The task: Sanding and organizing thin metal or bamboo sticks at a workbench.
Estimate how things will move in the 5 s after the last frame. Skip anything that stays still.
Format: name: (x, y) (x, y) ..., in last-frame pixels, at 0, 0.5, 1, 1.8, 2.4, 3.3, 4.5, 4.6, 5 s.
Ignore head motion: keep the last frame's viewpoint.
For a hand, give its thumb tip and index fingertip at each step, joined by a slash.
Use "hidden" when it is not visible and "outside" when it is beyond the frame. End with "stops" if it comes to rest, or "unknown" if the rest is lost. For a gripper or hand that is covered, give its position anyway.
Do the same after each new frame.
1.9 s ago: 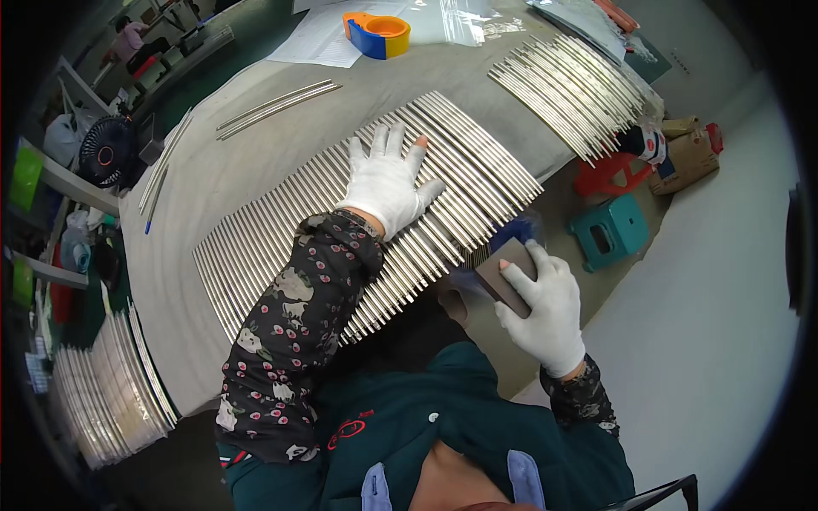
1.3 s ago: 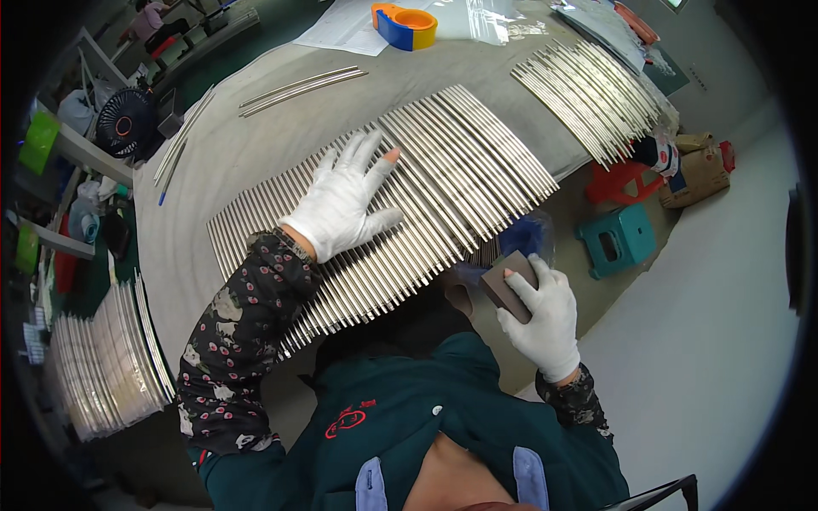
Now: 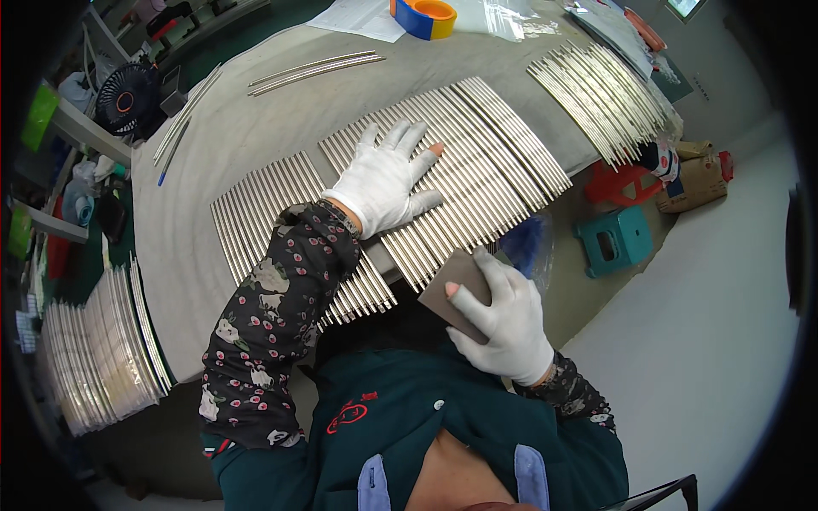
dark brown sanding block: (458, 294) (529, 249) (528, 261) (529, 269) (477, 285) (479, 272) (455, 296) (490, 259) (528, 246)
right hand: (456, 330)/(450, 289) (512, 275)/(527, 232) (512, 290)/(527, 250) (515, 298)/(532, 257) (472, 324)/(475, 275) (477, 303)/(477, 259) (464, 326)/(454, 283) (495, 286)/(497, 243) (519, 269)/(529, 228)

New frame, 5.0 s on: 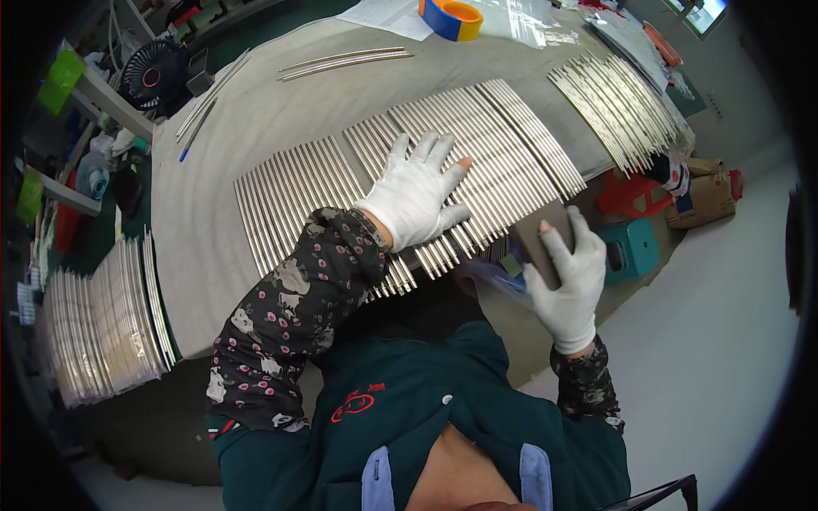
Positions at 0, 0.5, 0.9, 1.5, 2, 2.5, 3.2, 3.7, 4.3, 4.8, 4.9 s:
dark brown sanding block: (544, 243) (529, 246) (513, 252) (537, 248) (399, 315) (447, 256) (508, 250) (498, 221) (514, 171) (518, 167) (509, 167)
row of thin metal rods: (413, 186) (413, 186) (410, 188) (408, 188) (411, 194) (408, 196) (408, 196) (409, 195) (398, 203) (387, 202) (387, 203)
right hand: (534, 265)/(547, 225) (517, 271)/(528, 230) (505, 281)/(516, 236) (523, 272)/(535, 232) (419, 346)/(399, 309) (448, 285)/(446, 241) (508, 278)/(512, 232) (503, 256)/(502, 203) (517, 197)/(519, 154) (516, 191)/(521, 152) (513, 189)/(518, 149)

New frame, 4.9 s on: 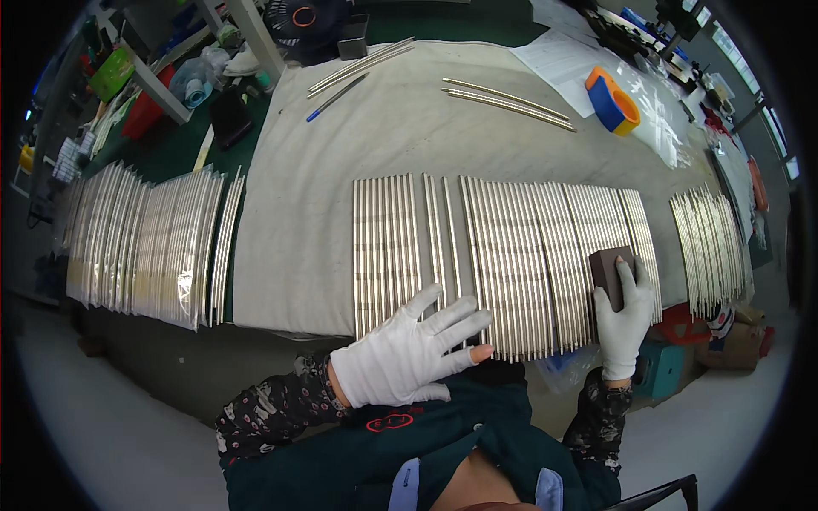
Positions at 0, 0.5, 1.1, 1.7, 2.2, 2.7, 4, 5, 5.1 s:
dark brown sanding block: (612, 275) (676, 231) (671, 243) stops
single thin metal rod: hidden hidden hidden hidden hidden hidden (481, 278) (552, 171) (526, 146)
left hand: (443, 401)/(488, 352) (457, 387)/(506, 338) (397, 387)/(429, 342) (383, 390)/(398, 320) (342, 306)/(319, 235) (345, 308)/(323, 237) (348, 309)/(325, 240) (360, 318)/(333, 245) (358, 316)/(332, 243)
right hand: (605, 293)/(624, 261) (664, 236)/(682, 226) (502, 369)/(514, 294) (502, 359)/(527, 268) (505, 356)/(531, 285) (478, 384)/(490, 316) (499, 357)/(504, 319) (633, 185)/(611, 182) (596, 150)/(579, 151)

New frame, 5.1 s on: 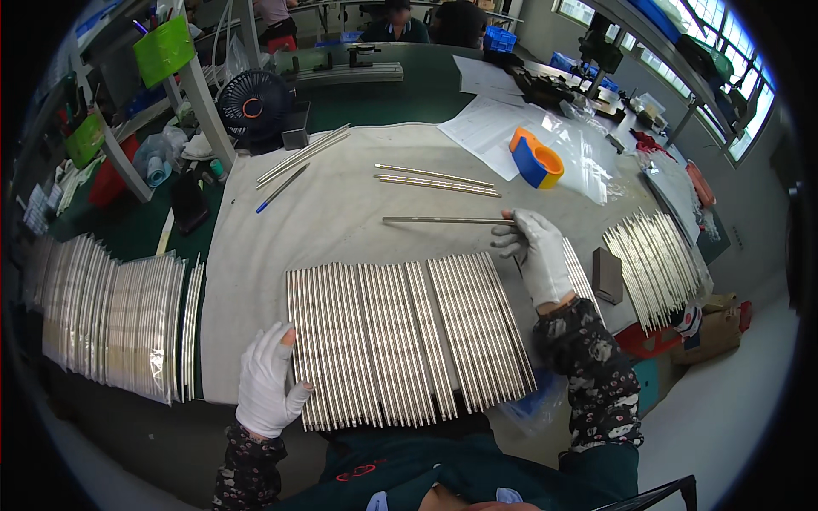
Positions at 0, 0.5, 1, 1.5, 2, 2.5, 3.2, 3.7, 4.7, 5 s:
single thin metal rod: (452, 220) (448, 194) stops
right hand: (520, 210)/(504, 214) (506, 237)/(501, 227) (459, 410)/(461, 343) (436, 428)/(435, 359) (437, 423)/(440, 355) (436, 424)/(441, 357) (435, 427)/(442, 359) (435, 427)/(440, 361) (443, 415)/(439, 362) (445, 424)/(440, 368)

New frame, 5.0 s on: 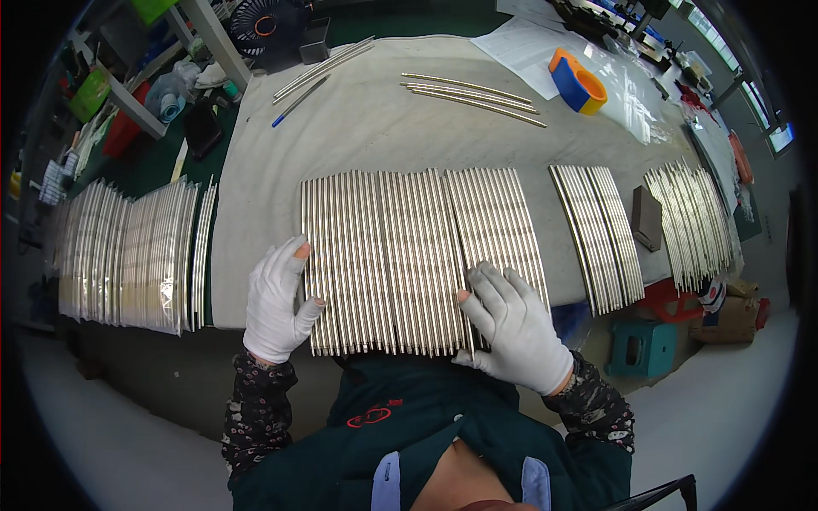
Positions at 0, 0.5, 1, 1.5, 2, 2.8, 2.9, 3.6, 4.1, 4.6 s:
row of thin metal rods: (467, 258) (469, 258) (469, 258) (462, 256) (432, 262) (434, 261) (434, 261) (432, 261) (436, 261) (453, 258)
single thin metal rod: (460, 264) (513, 179) (481, 114) stops
left hand: (327, 303)/(303, 241) (331, 307)/(305, 248) (332, 309)/(306, 251) (408, 350)/(411, 282) (364, 368)/(376, 306) (428, 390)/(442, 320) (430, 390)/(447, 319) (432, 385)/(449, 320) (394, 375)/(395, 293) (307, 301)/(289, 242)
right hand: (463, 358)/(464, 293) (595, 204)/(573, 197) (554, 137)/(551, 137) (477, 322)/(482, 256) (410, 346)/(414, 272) (499, 326)/(518, 256) (503, 323)/(523, 256) (476, 337)/(489, 269) (517, 305)/(540, 240) (511, 315)/(537, 254)

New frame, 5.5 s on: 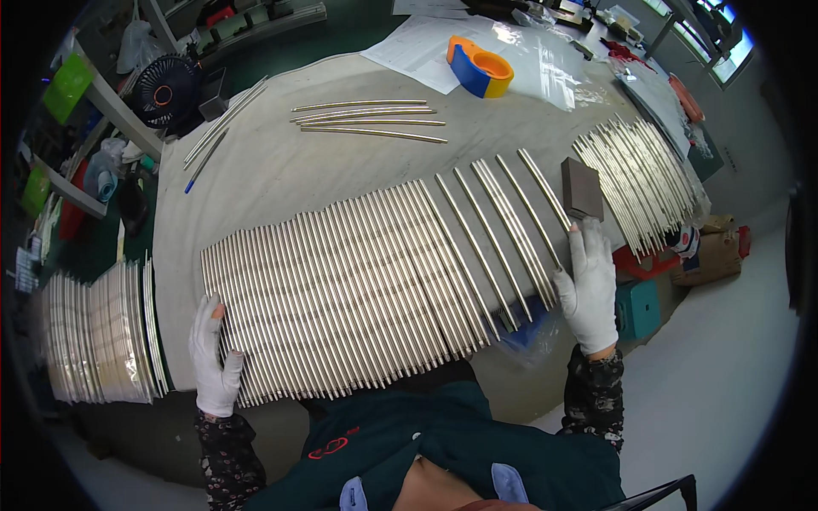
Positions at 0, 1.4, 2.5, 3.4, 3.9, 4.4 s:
row of thin metal rods: (377, 285) (364, 286) (355, 286) (354, 294) (343, 289) (343, 289)
left hand: (239, 350)/(217, 303) (235, 348)/(214, 303) (252, 338)/(228, 296) (278, 262)/(267, 222) (129, 209)/(130, 196) (134, 206)/(138, 184)
right hand: (548, 271)/(576, 227) (460, 359)/(476, 276) (353, 433)/(317, 377) (311, 270)/(299, 221) (306, 275)/(296, 222) (315, 288)/(299, 231)

